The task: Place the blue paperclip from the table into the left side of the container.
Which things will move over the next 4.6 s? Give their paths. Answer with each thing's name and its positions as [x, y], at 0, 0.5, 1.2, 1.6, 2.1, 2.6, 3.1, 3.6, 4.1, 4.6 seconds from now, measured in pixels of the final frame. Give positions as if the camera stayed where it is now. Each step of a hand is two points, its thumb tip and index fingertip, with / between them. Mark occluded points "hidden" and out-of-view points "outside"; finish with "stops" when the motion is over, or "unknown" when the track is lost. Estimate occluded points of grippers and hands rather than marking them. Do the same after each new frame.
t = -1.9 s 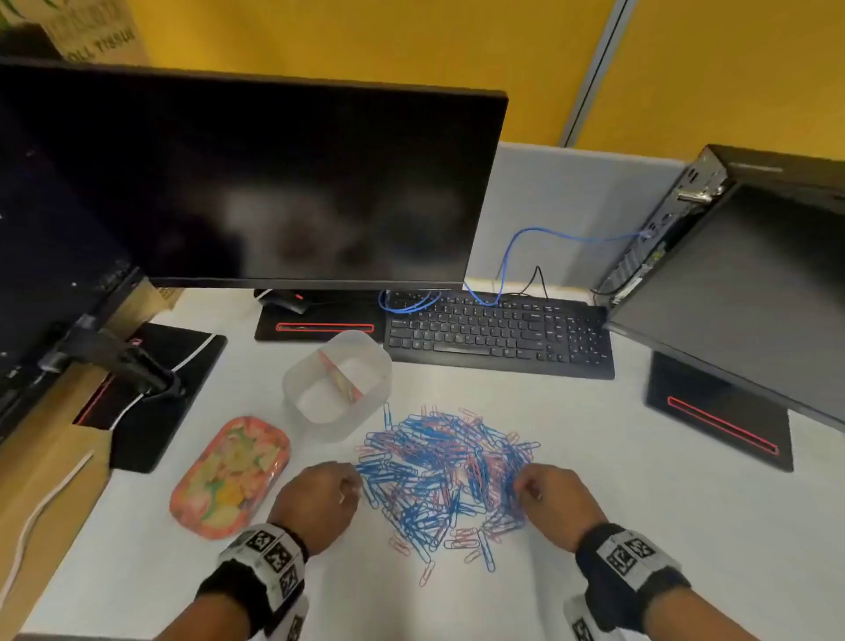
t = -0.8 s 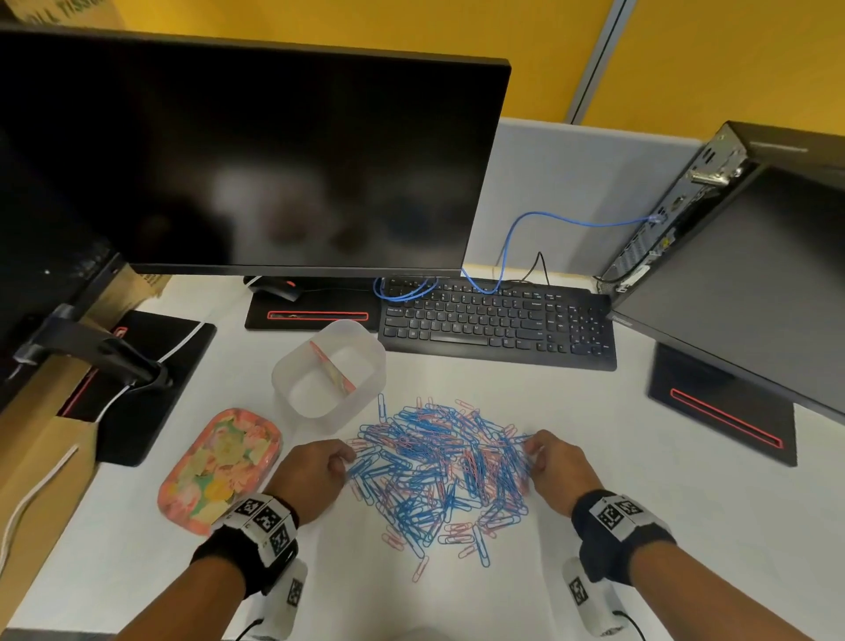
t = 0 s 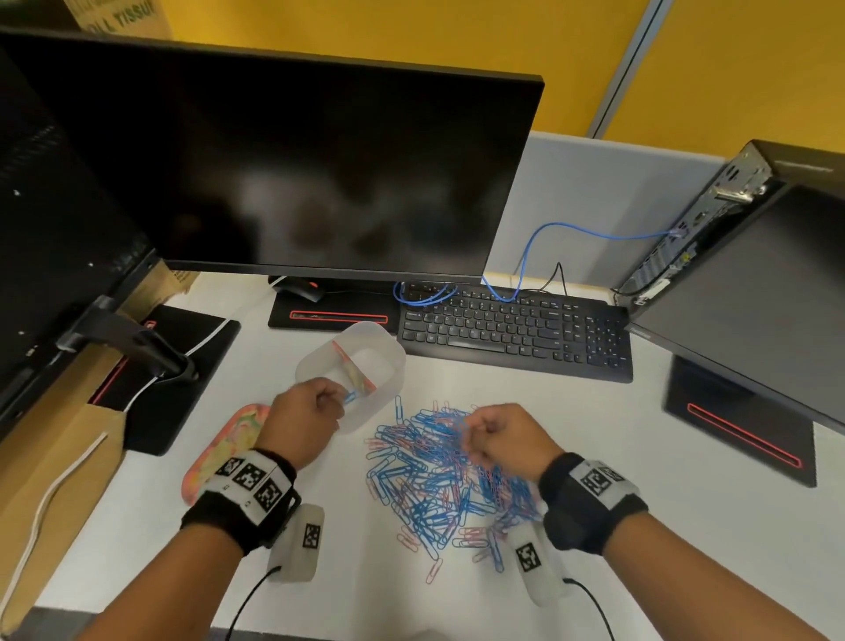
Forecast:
small bunch of blue paperclips: [350, 398] [334, 393] [327, 393] stops
small bunch of blue paperclips: hidden hidden hidden hidden hidden hidden [574, 469] [562, 484] [575, 485] [547, 458]
left hand: [332, 400]/[347, 402] [316, 382]/[326, 377] [383, 469]/[391, 466] [375, 462]/[378, 465] [371, 465]/[374, 466] [369, 456]/[377, 462] [376, 452]/[379, 458] [389, 471]/[391, 474] [394, 472]/[390, 464] [381, 460]/[391, 448]
right hand: [473, 438]/[463, 446] [385, 387]/[374, 378] [559, 507]/[551, 514] [576, 470]/[562, 465] [549, 456]/[532, 448] [564, 452]/[551, 452] [563, 481]/[564, 476] [569, 493]/[555, 487] [564, 485]/[567, 495] [539, 464]/[528, 466]

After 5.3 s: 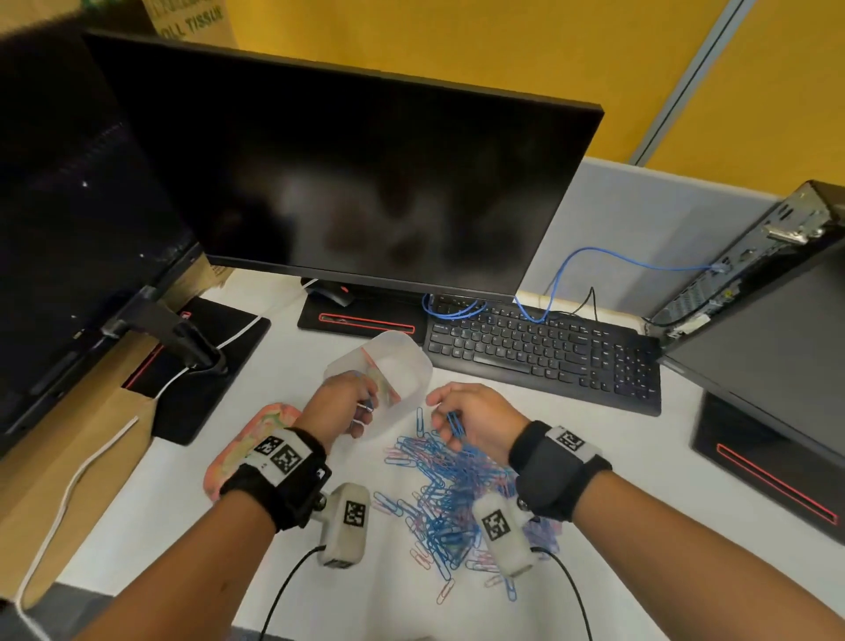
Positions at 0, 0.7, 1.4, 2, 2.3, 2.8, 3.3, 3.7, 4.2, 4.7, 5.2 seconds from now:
pile of blue and pink paperclips: [459, 500] [459, 500] [477, 490] [475, 483] [478, 486] [483, 490] [495, 490] stops
small bunch of blue paperclips: [366, 403] [344, 395] hidden hidden hidden hidden hidden hidden hidden hidden hidden
small bunch of blue paperclips: [456, 424] [365, 406] stops
left hand: [363, 395]/[377, 393] [335, 360]/[344, 361] [394, 497]/[404, 491] [379, 495]/[378, 498] [440, 504]/[457, 460] [450, 519]/[455, 457] [472, 516]/[477, 458] [453, 495]/[451, 450] [387, 455]/[406, 441] [397, 451]/[401, 451] [393, 451]/[412, 446]
right hand: [444, 412]/[430, 407] [369, 363]/[358, 362] [484, 578]/[461, 547] [474, 551]/[465, 508] [467, 517]/[474, 462] [519, 519]/[535, 466] [515, 505]/[524, 454] [523, 495]/[525, 452] [523, 522]/[510, 511] [528, 508]/[509, 487] [522, 481]/[512, 482]

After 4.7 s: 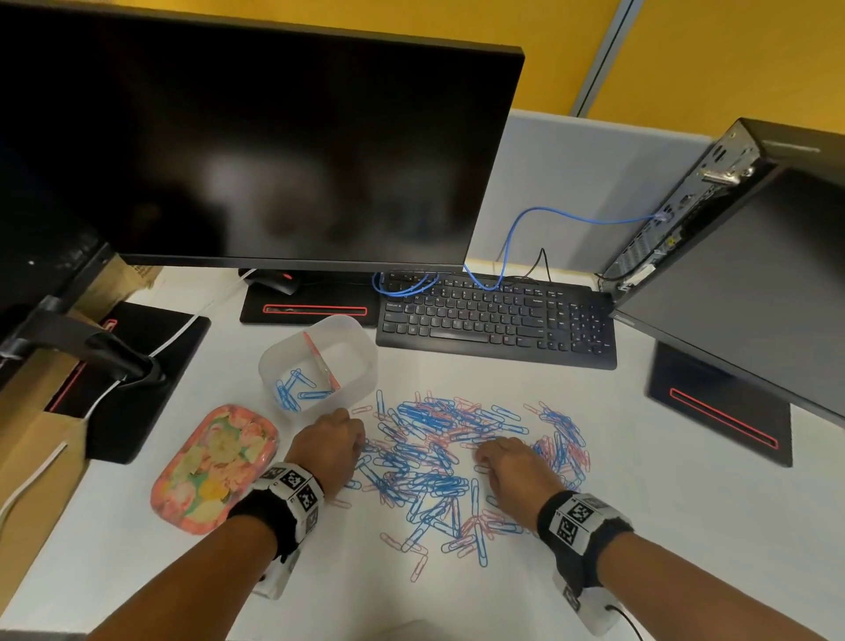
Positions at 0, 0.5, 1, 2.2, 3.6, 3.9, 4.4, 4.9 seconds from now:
small bunch of blue paperclips: hidden [356, 432] [332, 436] [346, 443] hidden hidden hidden hidden
small bunch of blue paperclips: hidden [488, 449] [464, 454] [457, 451] hidden hidden hidden hidden
left hand: [358, 439]/[362, 437] [353, 439]/[372, 431] [348, 445]/[348, 447] [347, 435]/[355, 438] [332, 479]/[344, 470] [341, 480]/[343, 484] [342, 461]/[358, 459] [344, 458]/[358, 453]
right hand: [494, 475]/[475, 458] [486, 450]/[476, 453] [449, 464]/[453, 462] [451, 442]/[446, 451] [443, 458]/[434, 467] [478, 501]/[462, 500] [471, 512]/[456, 504] [477, 505]/[463, 498]

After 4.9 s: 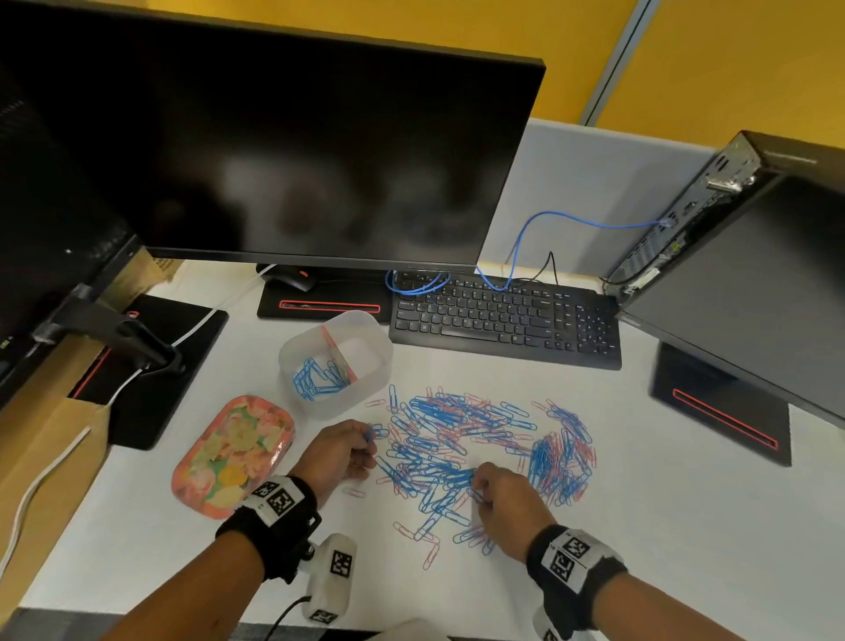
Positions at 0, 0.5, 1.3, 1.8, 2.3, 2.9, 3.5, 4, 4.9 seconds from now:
small bunch of blue paperclips: [366, 447] [368, 455] [370, 451] [359, 445] [350, 440] [312, 379] [304, 377] hidden hidden
small bunch of blue paperclips: [478, 492] [486, 477] [468, 505] [453, 503] [454, 494] [445, 412] [326, 346] hidden hidden
left hand: [360, 447]/[374, 442] [378, 466]/[384, 463] [370, 454]/[381, 452] [355, 445]/[368, 450] [353, 426]/[367, 428] [314, 353]/[325, 351] [266, 355]/[267, 339] [355, 399]/[363, 395] [391, 452]/[393, 447]
right hand: [488, 496]/[474, 489] [498, 470]/[489, 477] [480, 514]/[467, 518] [468, 514]/[456, 516] [470, 507]/[453, 504] [436, 418]/[422, 431] [338, 351]/[322, 359] [453, 408]/[435, 408] [475, 530]/[475, 536]

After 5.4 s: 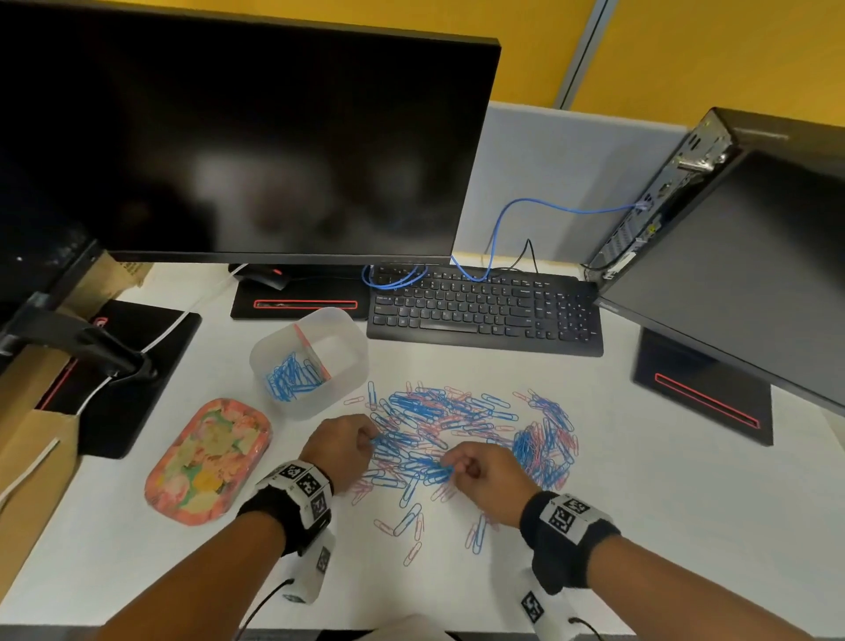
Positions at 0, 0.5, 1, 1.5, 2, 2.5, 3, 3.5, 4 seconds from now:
small bunch of blue paperclips: [367, 439] [350, 414] [339, 418] [343, 412] [280, 369] hidden hidden hidden hidden
small bunch of blue paperclips: [449, 467] [464, 445] [448, 458] [449, 425] [348, 375] hidden hidden hidden hidden
left hand: [366, 442]/[377, 440] [378, 418]/[367, 426] [360, 423]/[347, 425] [341, 402]/[330, 402] [268, 370]/[277, 361] [302, 415]/[310, 410] [373, 469]/[371, 465] [353, 452]/[371, 446] [383, 463]/[381, 470]
right hand: [458, 475]/[442, 468] [464, 453]/[458, 450] [448, 460]/[434, 453] [449, 425]/[442, 432] [337, 362]/[329, 368] [348, 365]/[329, 364] [425, 493]/[411, 493] [429, 495]/[408, 496] [431, 471]/[419, 481]

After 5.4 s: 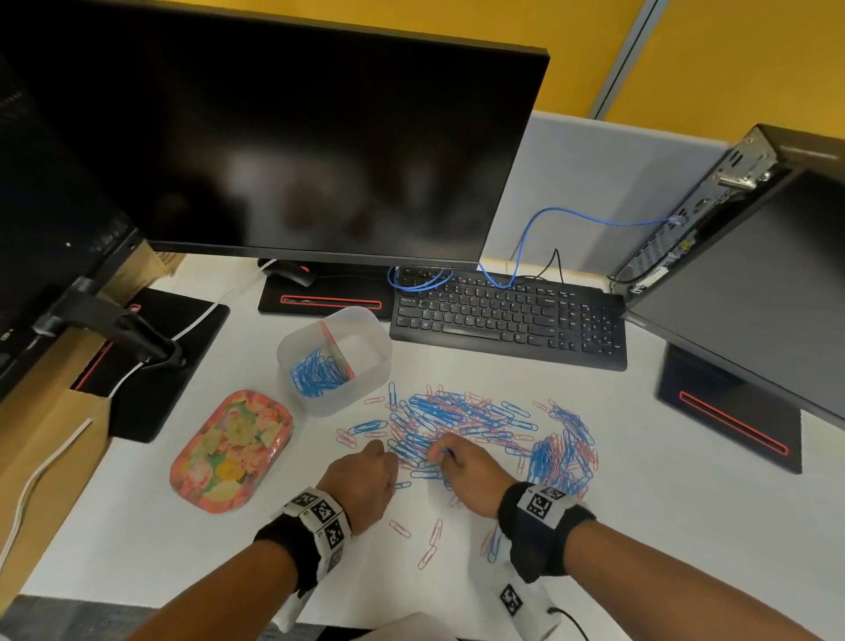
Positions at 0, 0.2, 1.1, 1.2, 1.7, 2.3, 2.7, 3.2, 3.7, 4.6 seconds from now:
small bunch of blue paperclips: [395, 484] [394, 472] [311, 357] hidden hidden hidden hidden hidden hidden hidden
small bunch of blue paperclips: [449, 456] [434, 450] [333, 348] hidden hidden hidden hidden hidden hidden hidden
small bunch of blue paperclips: hidden hidden hidden hidden hidden hidden [407, 435] [420, 444] [422, 480] [310, 361]
small bunch of blue paperclips: hidden hidden hidden hidden hidden hidden [475, 444] [490, 440] [486, 446] [337, 355]
left hand: [396, 478]/[392, 472] [393, 469]/[395, 473] [305, 329]/[313, 326] [309, 334]/[318, 328] [367, 425]/[381, 407] [376, 430]/[389, 429] [390, 438]/[410, 430] [422, 451]/[426, 448] [420, 474]/[421, 474] [302, 341]/[296, 329]
right hand: [441, 451]/[429, 461] [436, 434]/[426, 435] [334, 334]/[321, 339] [363, 336]/[348, 336] [481, 444]/[466, 444] [458, 457]/[442, 448] [477, 452]/[473, 452] [493, 436]/[491, 433] [486, 436]/[472, 433] [341, 347]/[329, 345]

